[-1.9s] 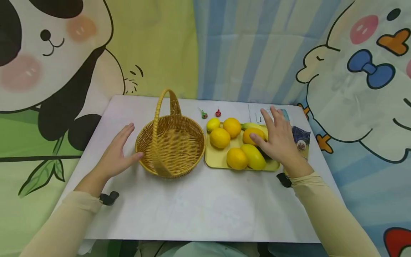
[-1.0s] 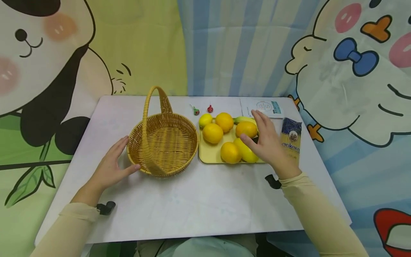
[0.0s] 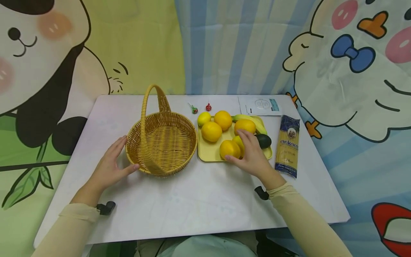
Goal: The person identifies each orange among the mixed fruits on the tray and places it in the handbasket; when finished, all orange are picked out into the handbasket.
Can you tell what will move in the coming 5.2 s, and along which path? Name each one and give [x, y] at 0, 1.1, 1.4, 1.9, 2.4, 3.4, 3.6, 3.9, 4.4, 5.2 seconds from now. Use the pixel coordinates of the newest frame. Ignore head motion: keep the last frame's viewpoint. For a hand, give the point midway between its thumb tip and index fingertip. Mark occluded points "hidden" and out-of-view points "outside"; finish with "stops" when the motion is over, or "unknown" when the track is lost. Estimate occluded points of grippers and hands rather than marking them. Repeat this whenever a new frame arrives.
orange: [229, 150] [229, 150] [229, 150] [229, 150] [228, 150] [231, 150] [233, 148] [236, 144] [236, 138] [225, 122]
right hand: [229, 144] [227, 150] [227, 150] [227, 151] [226, 152] [230, 150] [232, 149] [235, 145] [235, 137] [224, 123]

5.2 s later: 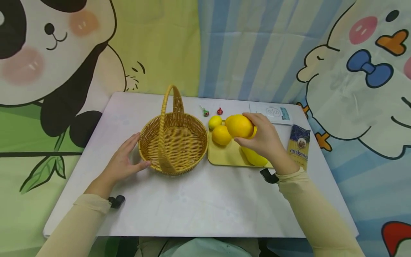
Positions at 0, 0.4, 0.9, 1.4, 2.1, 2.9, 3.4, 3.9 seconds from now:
orange: [239, 126] [236, 122] [225, 118] [212, 117] [194, 115] [178, 118] [169, 122] [163, 129]
right hand: [238, 127] [233, 122] [222, 118] [209, 117] [191, 115] [173, 119] [170, 125] [159, 128]

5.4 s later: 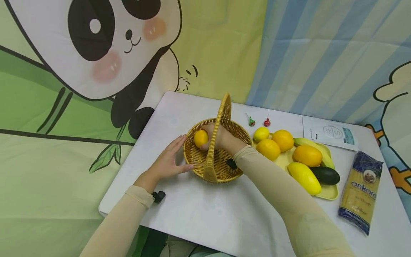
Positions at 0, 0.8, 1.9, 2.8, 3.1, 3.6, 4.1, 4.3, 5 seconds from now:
orange: [202, 138] [206, 140] [219, 139] stops
right hand: [199, 138] [200, 139] [211, 130] [237, 126] [254, 122] [268, 121] [277, 123] [277, 125] [274, 135]

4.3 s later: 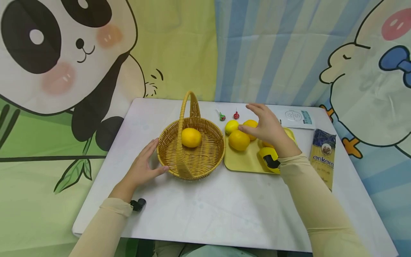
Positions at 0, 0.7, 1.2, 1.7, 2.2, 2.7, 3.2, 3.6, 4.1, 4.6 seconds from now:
right hand: [241, 117] [241, 126] [239, 133] [237, 136] [237, 138] [235, 140] [236, 142] [238, 144] [239, 145] [242, 142]

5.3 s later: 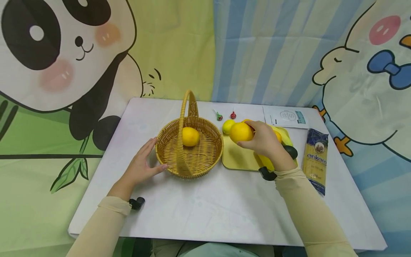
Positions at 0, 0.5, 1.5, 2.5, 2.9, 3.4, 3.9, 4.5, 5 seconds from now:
orange: [241, 133] [238, 126] [224, 116] [203, 120] [194, 121] [186, 125] [179, 129] [173, 137] [171, 142]
right hand: [239, 134] [236, 127] [223, 116] [201, 122] [192, 123] [185, 124] [184, 134] [173, 137] [171, 142]

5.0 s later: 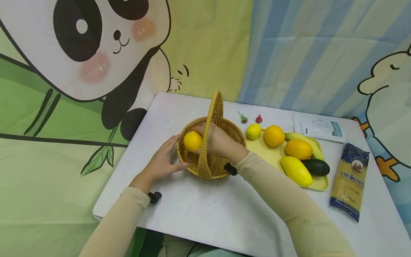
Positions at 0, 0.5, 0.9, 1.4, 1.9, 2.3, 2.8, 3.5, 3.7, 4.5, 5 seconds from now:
orange: [193, 141] [191, 144] [191, 145] [190, 149] [191, 149] [194, 150] stops
right hand: [193, 141] [191, 144] [190, 145] [189, 148] [190, 148] [189, 145] [201, 137] [221, 123] [229, 117] [263, 104] [274, 108]

